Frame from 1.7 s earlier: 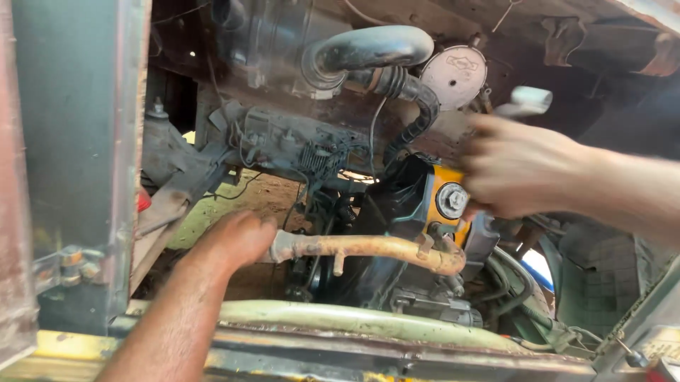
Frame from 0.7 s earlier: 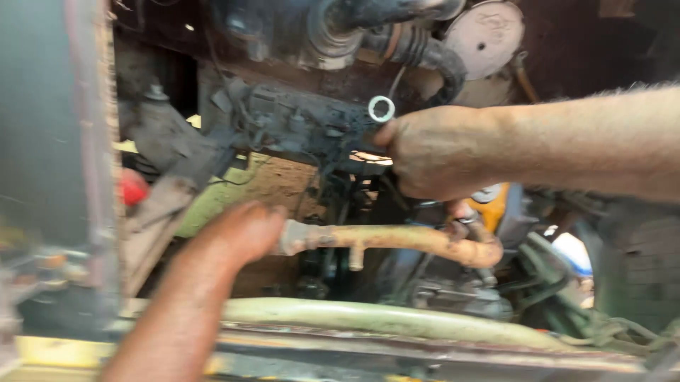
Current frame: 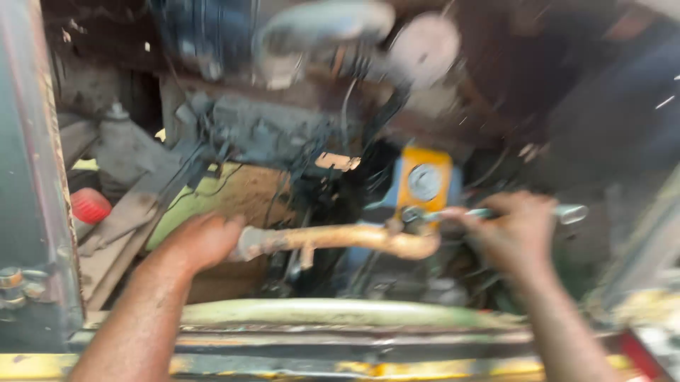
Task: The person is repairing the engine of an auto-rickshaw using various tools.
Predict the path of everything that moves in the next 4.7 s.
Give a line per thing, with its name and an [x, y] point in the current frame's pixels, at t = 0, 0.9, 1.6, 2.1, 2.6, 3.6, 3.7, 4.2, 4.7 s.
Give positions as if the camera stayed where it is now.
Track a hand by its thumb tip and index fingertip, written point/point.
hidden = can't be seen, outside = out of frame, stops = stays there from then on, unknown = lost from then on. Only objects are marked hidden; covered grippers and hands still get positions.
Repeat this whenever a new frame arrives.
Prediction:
silver offset ring spanner: [497, 214] [523, 187] [523, 186] [522, 273] [507, 181] [521, 258] [520, 255] [491, 175] [531, 231]
left hand: [235, 219]/[229, 234] [487, 309]/[440, 249] [483, 305]/[444, 244] [491, 306]/[448, 245] [488, 307]/[445, 246] [489, 298]/[448, 238] [489, 301]/[451, 241] [484, 302]/[445, 243] [487, 300]/[451, 241]
right hand: [446, 218]/[482, 212] [489, 242]/[529, 215] [485, 238]/[518, 218] [483, 269]/[497, 271] [483, 233]/[500, 218] [483, 248]/[508, 243] [486, 255]/[508, 256] [487, 228]/[493, 218] [489, 254]/[507, 246]

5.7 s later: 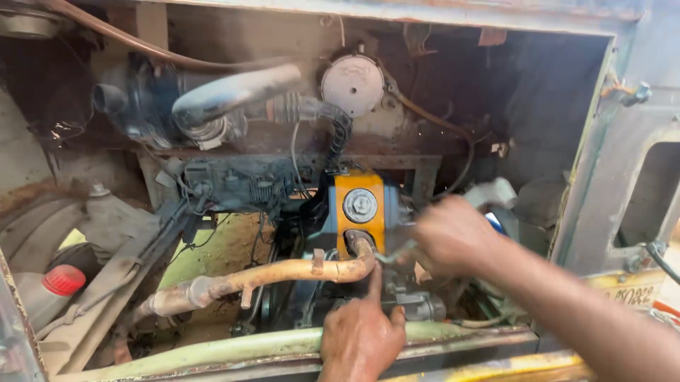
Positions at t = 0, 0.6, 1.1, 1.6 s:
silver offset ring spanner: [444, 222] [440, 207] [442, 211] [404, 185]
right hand: [403, 257]/[421, 242] [400, 248]/[424, 234] [406, 254]/[429, 244] [413, 243]/[418, 227]

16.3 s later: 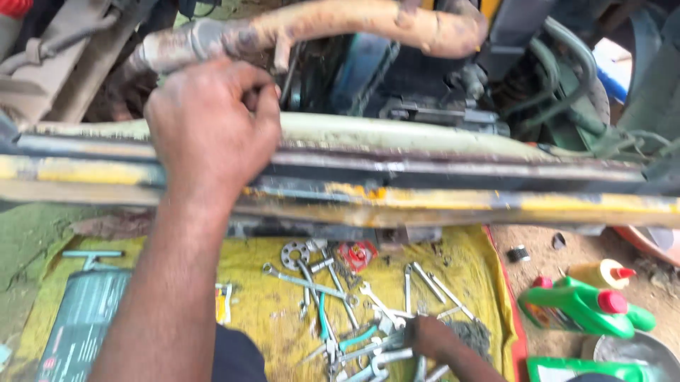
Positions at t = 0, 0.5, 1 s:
left hand: [271, 90]/[268, 82] [262, 93]/[253, 85] [223, 98]/[196, 133]
right hand: [411, 353]/[408, 347] [416, 349]/[426, 329] [497, 149]/[496, 128]

